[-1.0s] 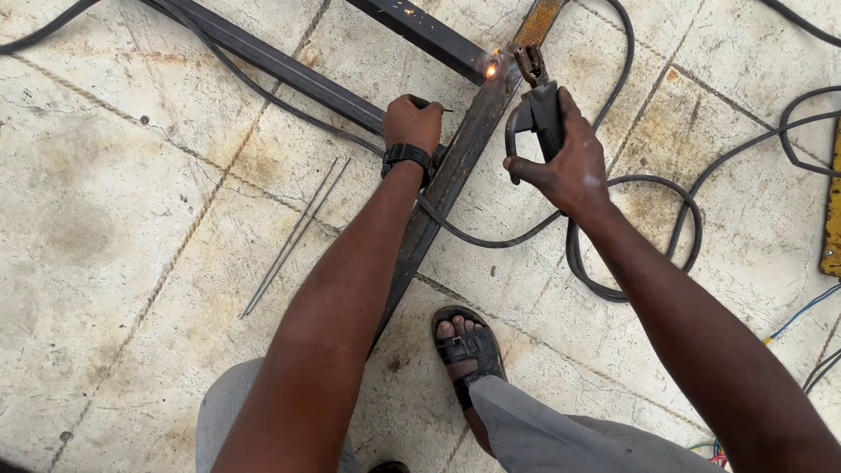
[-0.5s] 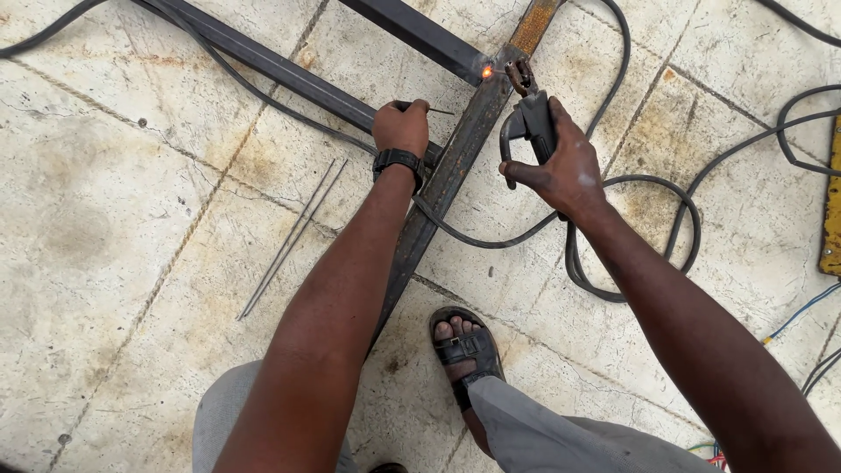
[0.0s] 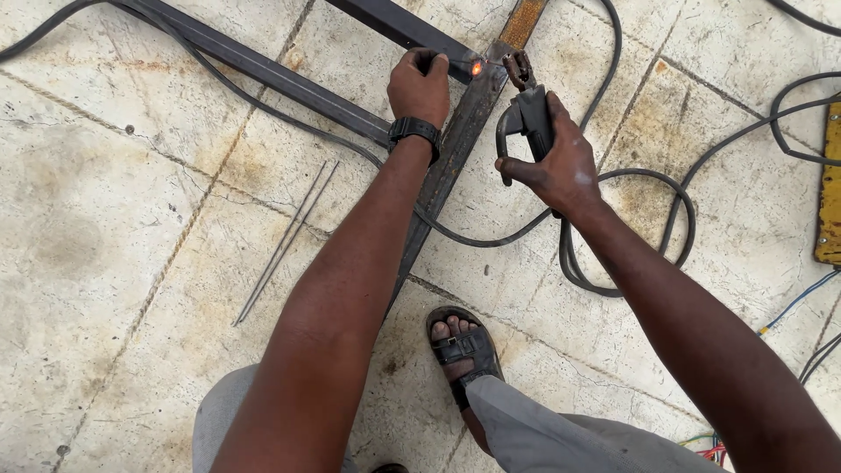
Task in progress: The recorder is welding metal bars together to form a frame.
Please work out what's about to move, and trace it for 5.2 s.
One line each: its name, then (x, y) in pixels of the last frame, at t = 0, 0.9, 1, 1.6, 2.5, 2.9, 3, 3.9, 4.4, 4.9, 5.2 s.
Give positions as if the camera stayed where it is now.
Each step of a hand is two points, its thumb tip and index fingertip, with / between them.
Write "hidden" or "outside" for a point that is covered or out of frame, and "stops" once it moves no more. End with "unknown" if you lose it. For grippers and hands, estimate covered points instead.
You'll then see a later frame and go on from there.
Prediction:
short welding rod stub: (455, 62) hidden hidden hidden (417, 79) (419, 78) (419, 82) (400, 90) (402, 94) (393, 98) (388, 103)
left hand: (442, 56)/(436, 59) (464, 56)/(456, 54) (467, 56)/(460, 54) (475, 67)/(463, 55) (405, 76)/(402, 84) (405, 76)/(405, 86) (404, 80)/(405, 90) (395, 98)/(390, 103) (394, 100)/(392, 106) (387, 104)/(385, 111) (379, 104)/(377, 110)
right hand: (495, 168)/(559, 95) (494, 173)/(554, 104) (493, 172)/(552, 103) (489, 175)/(547, 102) (493, 168)/(553, 100) (487, 175)/(543, 100) (488, 177)/(543, 102) (491, 174)/(549, 101) (488, 177)/(542, 103) (492, 174)/(555, 98) (491, 173)/(549, 104)

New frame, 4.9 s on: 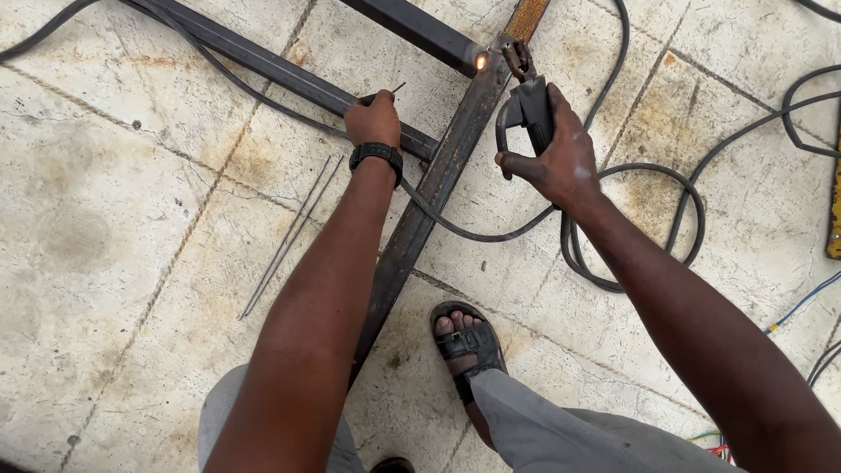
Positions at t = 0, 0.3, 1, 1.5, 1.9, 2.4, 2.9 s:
black welding electrode holder: (532, 108) (530, 110) (526, 107) (566, 120) (582, 207) (602, 262) (673, 305)
short welding rod stub: (396, 89) (390, 94) (392, 96) (339, 107) (256, 178) hidden hidden
left hand: (389, 95)/(387, 102) (381, 95)/(379, 101) (375, 96)/(378, 106) (317, 113)/(326, 122) (236, 178)/(241, 186) (315, 132)/(285, 143) (302, 130)/(299, 138)
right hand: (494, 164)/(558, 87) (493, 164)/(552, 93) (488, 161)/(545, 90) (524, 168)/(589, 106) (549, 239)/(600, 195) (569, 295)/(622, 247) (628, 334)/(684, 287)

